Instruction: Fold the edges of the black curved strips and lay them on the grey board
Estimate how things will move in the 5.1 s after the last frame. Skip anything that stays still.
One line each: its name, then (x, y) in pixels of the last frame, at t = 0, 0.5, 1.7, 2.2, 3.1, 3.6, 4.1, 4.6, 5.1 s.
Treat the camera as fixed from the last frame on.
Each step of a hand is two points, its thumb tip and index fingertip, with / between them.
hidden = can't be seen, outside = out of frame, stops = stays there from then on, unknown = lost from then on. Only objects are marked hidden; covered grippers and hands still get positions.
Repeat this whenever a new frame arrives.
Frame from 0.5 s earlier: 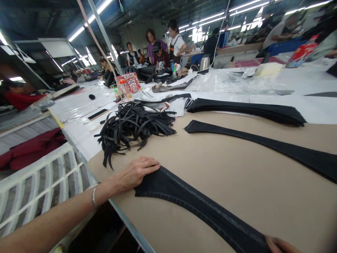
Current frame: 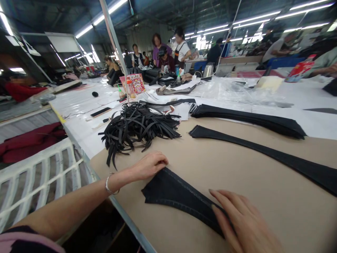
black curved fabric strip: (212, 214) (203, 206) (203, 207) (217, 215) (232, 229) (229, 227) (234, 230) (231, 228) (232, 228)
left hand: (164, 166)/(168, 166) (164, 167)/(166, 169) (160, 169)/(170, 168) (164, 176)/(176, 177) (182, 189)/(193, 189) (152, 167)/(162, 168) (186, 197)/(204, 192) (192, 201)/(209, 202) (198, 207)/(218, 208)
right hand: (220, 209)/(211, 193) (182, 180)/(180, 181) (184, 187)/(177, 187) (191, 192)/(188, 191) (204, 207)/(200, 199) (205, 207)/(202, 204) (211, 207)/(206, 200) (244, 236)/(236, 231) (247, 238)/(241, 232)

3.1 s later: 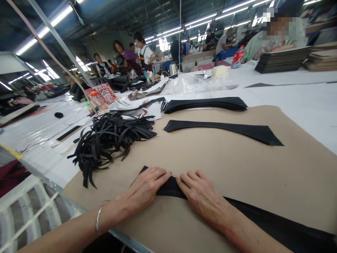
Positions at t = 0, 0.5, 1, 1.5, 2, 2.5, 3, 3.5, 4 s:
black curved fabric strip: (205, 197) (205, 197) (207, 198) (205, 197) (205, 197) (210, 198) (216, 202) (217, 202) (225, 205)
left hand: (162, 180)/(172, 177) (132, 171)/(143, 169) (166, 187)/(180, 176) (171, 188)/(186, 183) (177, 191)/(193, 185) (197, 197)/(211, 189) (199, 198)/(217, 194) (205, 201)/(221, 196) (217, 197)/(231, 194)
right hand: (184, 189)/(179, 184) (184, 188)/(181, 188) (188, 187)/(183, 183) (214, 199)/(208, 197) (216, 200)/(212, 197) (216, 199)/(212, 196) (246, 210)/(246, 212) (250, 215)/(243, 208) (252, 216)/(245, 211)

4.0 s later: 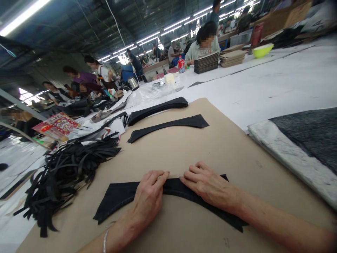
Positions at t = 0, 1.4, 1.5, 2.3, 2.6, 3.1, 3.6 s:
black curved fabric strip: (168, 186) (171, 188) (170, 187) (161, 187) (158, 188) stops
left hand: (161, 183)/(171, 176) (181, 187)/(195, 178) (183, 186)/(199, 177) (191, 186)/(206, 177) (190, 187)/(206, 177) (181, 191)/(191, 181) (167, 186)/(173, 173)
right hand: (187, 186)/(184, 184) (226, 182)/(210, 179) (231, 182)/(213, 179) (243, 188)/(218, 178) (246, 187)/(220, 173) (238, 184)/(225, 177) (222, 181)/(220, 175)

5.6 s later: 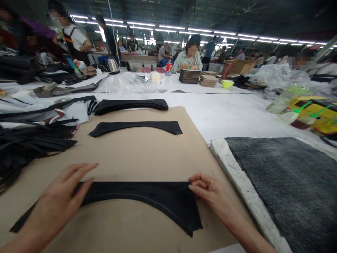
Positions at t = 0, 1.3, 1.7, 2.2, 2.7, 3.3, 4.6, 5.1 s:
black curved fabric strip: (118, 190) (116, 190) (117, 191) (116, 191) (115, 191) (116, 190) (117, 194) (103, 196)
left hand: (101, 185)/(109, 171) (186, 209)/(190, 200) (185, 210)/(190, 198) (184, 212)/(191, 197) (179, 210)/(190, 195) (182, 213)/(190, 194) (100, 206)/(103, 182) (54, 199)/(56, 192)
right hand: (189, 186)/(189, 184) (192, 181)/(193, 188) (192, 180)/(192, 188) (192, 179)/(192, 186) (194, 181)/(192, 184) (202, 196)/(186, 183) unknown

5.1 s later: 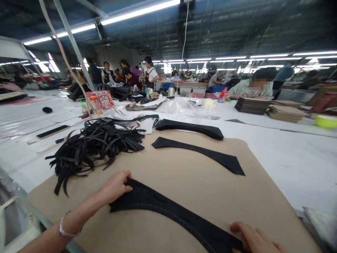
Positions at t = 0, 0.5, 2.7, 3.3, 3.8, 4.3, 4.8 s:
black curved fabric strip: (168, 209) (185, 164) (223, 161) stops
left hand: (129, 188)/(130, 182) (159, 146)/(156, 144) unknown

